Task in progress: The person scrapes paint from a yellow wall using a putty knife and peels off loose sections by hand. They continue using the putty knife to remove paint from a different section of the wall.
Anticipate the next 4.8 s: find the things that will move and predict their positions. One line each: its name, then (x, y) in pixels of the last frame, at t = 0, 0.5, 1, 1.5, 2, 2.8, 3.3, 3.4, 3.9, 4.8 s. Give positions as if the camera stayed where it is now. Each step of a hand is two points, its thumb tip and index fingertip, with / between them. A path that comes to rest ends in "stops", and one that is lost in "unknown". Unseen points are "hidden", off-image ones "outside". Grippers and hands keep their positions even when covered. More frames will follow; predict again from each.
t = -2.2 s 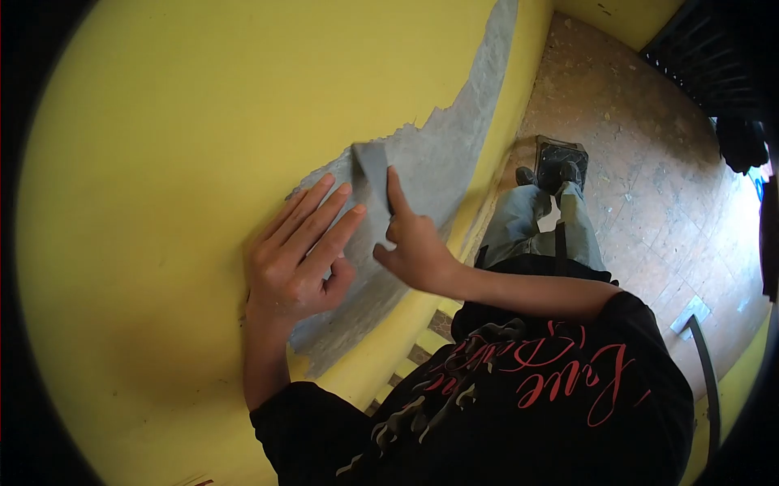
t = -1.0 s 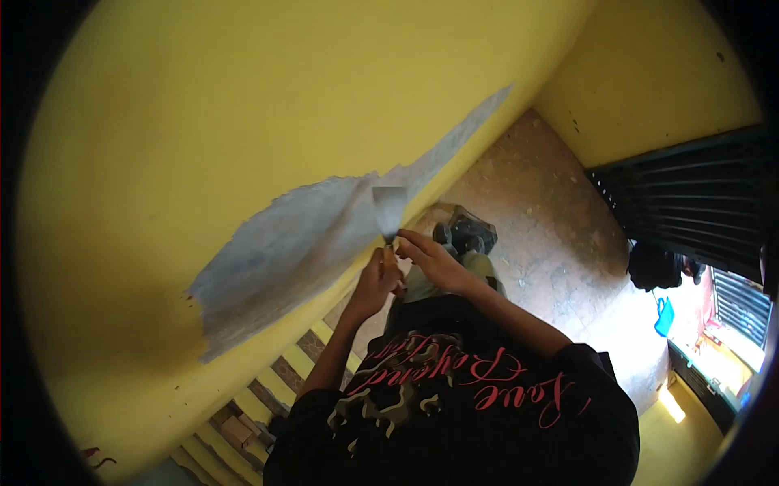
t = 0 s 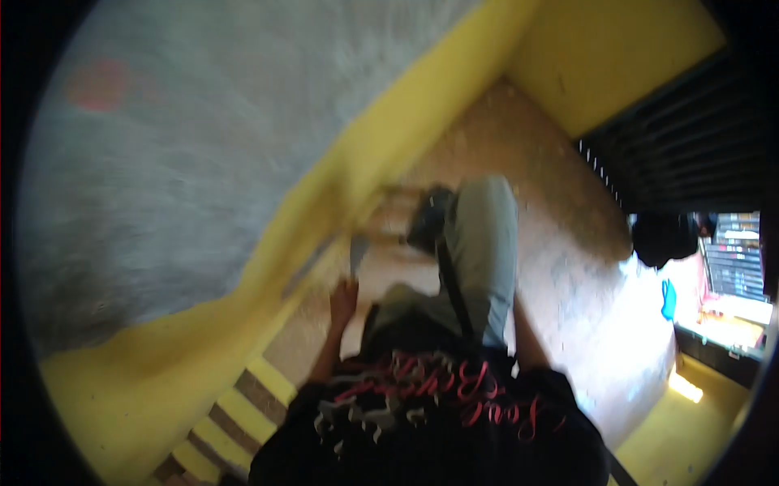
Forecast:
putty knife with wooden handle: (354, 267) (339, 319) (344, 303) (334, 184) outside hidden hidden hidden hidden hidden
left hand: (360, 285)/(350, 286) (339, 330)/(336, 332) (343, 321)/(341, 317) (330, 233)/(324, 211) (231, 25)/(189, 23) unknown
right hand: (502, 262)/(507, 258) (486, 352)/(487, 357) (515, 294)/(519, 284) (437, 232)/(440, 200) (245, 6)/outside unknown

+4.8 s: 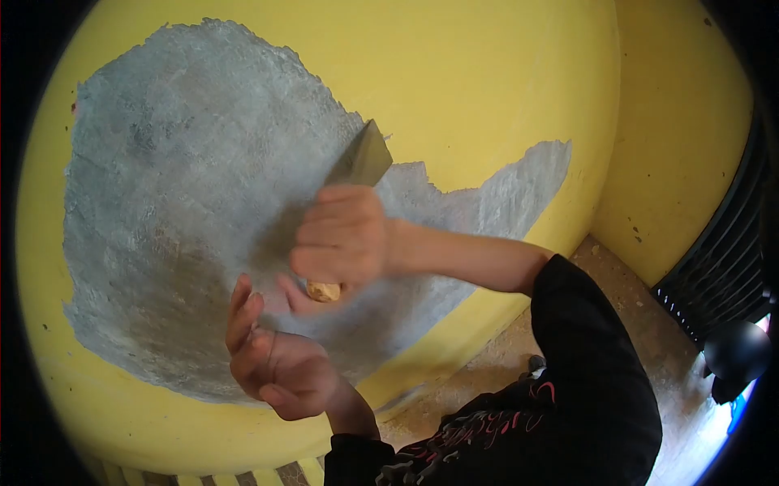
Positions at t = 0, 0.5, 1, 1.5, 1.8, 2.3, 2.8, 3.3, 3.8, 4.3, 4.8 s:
putty knife with wooden handle: (360, 181) (356, 206) (360, 206) (349, 231) (370, 186) (375, 181) (364, 202) (384, 186) (366, 224) (362, 220) (359, 216)
left hand: (269, 396)/(253, 337) (264, 367)/(265, 318) (270, 348)/(274, 297) (262, 327)/(254, 266) (249, 311)/(245, 226) (253, 109)/(284, 63) (262, 119)/(300, 61) (258, 128)/(299, 61) (279, 121)/(324, 56) (297, 130)/(342, 72) (285, 144)/(332, 81)
right hand: (298, 311)/(330, 292) (309, 307)/(334, 298) (309, 293)/(333, 291) (306, 322)/(335, 308) (308, 277)/(333, 266) (309, 282)/(327, 273) (304, 271)/(334, 269) (315, 272)/(346, 277) (310, 298)/(341, 292) (316, 308)/(337, 305) (302, 309)/(330, 306)

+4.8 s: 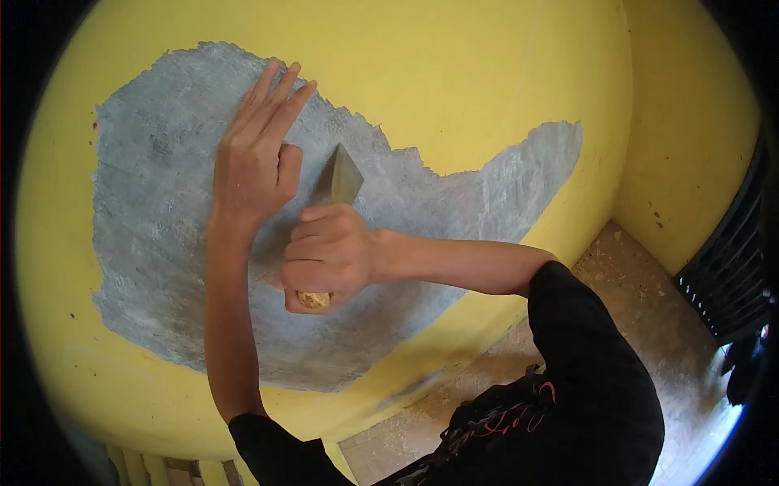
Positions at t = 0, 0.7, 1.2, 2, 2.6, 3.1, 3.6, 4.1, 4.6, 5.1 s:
putty knife with wooden handle: (341, 199) (365, 167) (370, 179) (371, 201) (364, 196) (363, 190) (351, 209) (386, 164) (412, 180) (584, 333)
left hand: (275, 142)/(309, 85) (264, 142)/(293, 85) (272, 135)/(304, 77) (277, 130)/(306, 69) unknown
right hand: (293, 281)/(315, 278) (310, 246)/(330, 241) (316, 261)/(342, 249) (321, 272)/(349, 263) (316, 280)/(346, 269) (318, 282)/(341, 270) (316, 291)/(338, 278) (322, 252)/(351, 238) (365, 249)/(387, 246) (623, 379)/(625, 382)

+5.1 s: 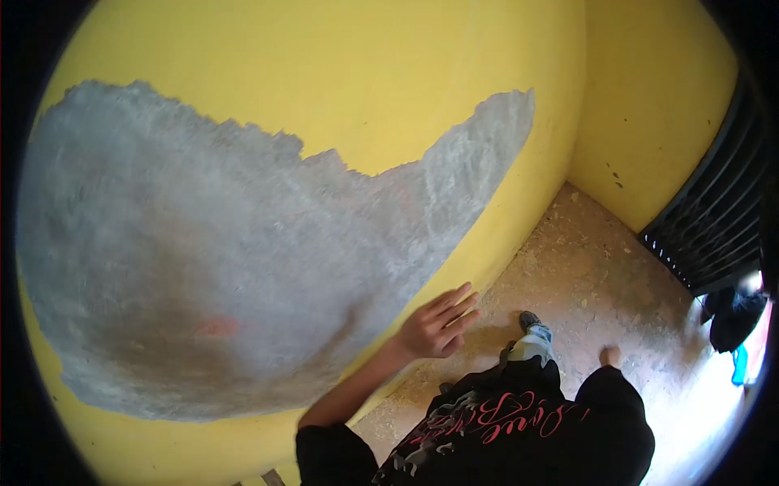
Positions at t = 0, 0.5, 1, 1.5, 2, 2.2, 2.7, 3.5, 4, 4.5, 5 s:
putty knife with wooden handle: (558, 321) (603, 346) (437, 345) (415, 321) (414, 266) (403, 238) (374, 253) (337, 234) (322, 216) (313, 208) (316, 227)
left hand: (463, 328)/(477, 312) (515, 318)/(527, 305) (446, 333)/(448, 311) (413, 331)/(425, 316) (415, 305)/(406, 281) (403, 312)/(382, 283) (392, 321)/(391, 297) (339, 298)/(342, 266) (323, 214)/(370, 214) (311, 205)/(354, 205) (313, 213)/(356, 222)
right hand: (601, 344)/(604, 347) (609, 344)/(607, 341) (471, 368)/(450, 354) (430, 358)/(418, 352) (422, 296)/(422, 260) (409, 277)/(408, 238) (383, 300)/(380, 253) (355, 280)/(346, 232) (357, 268)/(343, 227) (349, 276)/(332, 222) (348, 285)/(332, 228)

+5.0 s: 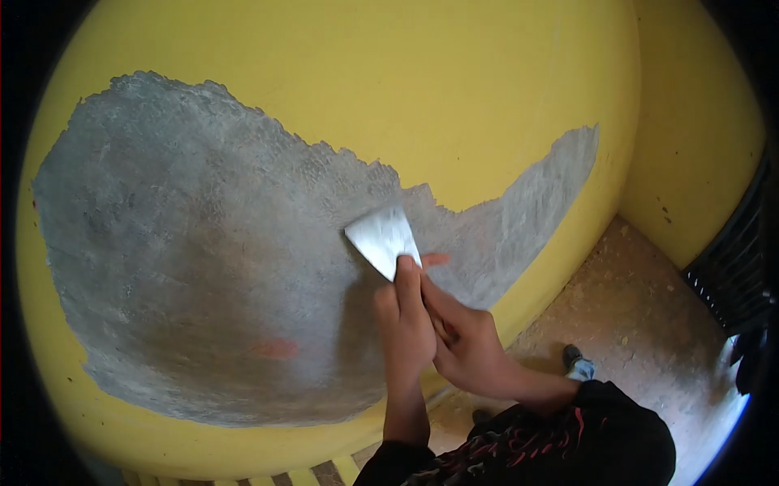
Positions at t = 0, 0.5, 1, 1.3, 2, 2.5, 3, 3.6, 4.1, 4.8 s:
putty knife with wooden handle: (400, 262) (397, 254) (389, 241) (384, 223) (392, 233) (390, 226) (391, 224) (393, 226) (385, 222) (377, 212)
left hand: (403, 250)/(440, 260) (398, 239)/(440, 257) (387, 226)/(433, 251) (389, 214)/(438, 241) (394, 214)/(442, 237) (391, 207)/(441, 225) (385, 207)/(442, 223) (387, 213)/(438, 224) (382, 210)/(433, 223) (379, 208)/(431, 226)
right hand: (426, 323)/(418, 266) (428, 319)/(420, 256) (429, 307)/(412, 241) (431, 296)/(415, 229) (442, 292)/(419, 230) (437, 291)/(416, 227) (435, 285)/(417, 225) (436, 285)/(418, 228) (432, 285)/(412, 226) (426, 280)/(406, 220)

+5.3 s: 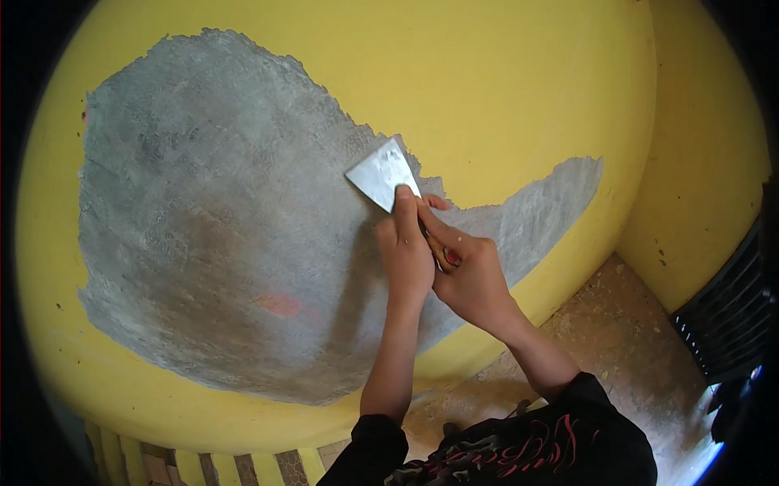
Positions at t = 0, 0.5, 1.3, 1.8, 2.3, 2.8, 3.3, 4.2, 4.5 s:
putty knife with wooden handle: (398, 194) (398, 193) (391, 183) (391, 192) (392, 195) (388, 196) (383, 194) (375, 168) (377, 172)
left hand: (399, 183)/(440, 210) (400, 179)/(438, 205) (394, 171)/(432, 201) (387, 176)/(431, 207) (390, 180)/(429, 210) (386, 183)/(428, 212) (383, 179)/(423, 214) (374, 160)/(421, 198) (376, 161)/(423, 203)
right hand: (428, 263)/(419, 200) (427, 260)/(419, 196) (426, 247)/(414, 186) (422, 253)/(410, 194) (421, 256)/(409, 197) (414, 257)/(404, 200) (410, 258)/(401, 197) (412, 249)/(399, 179) (416, 248)/(401, 182)

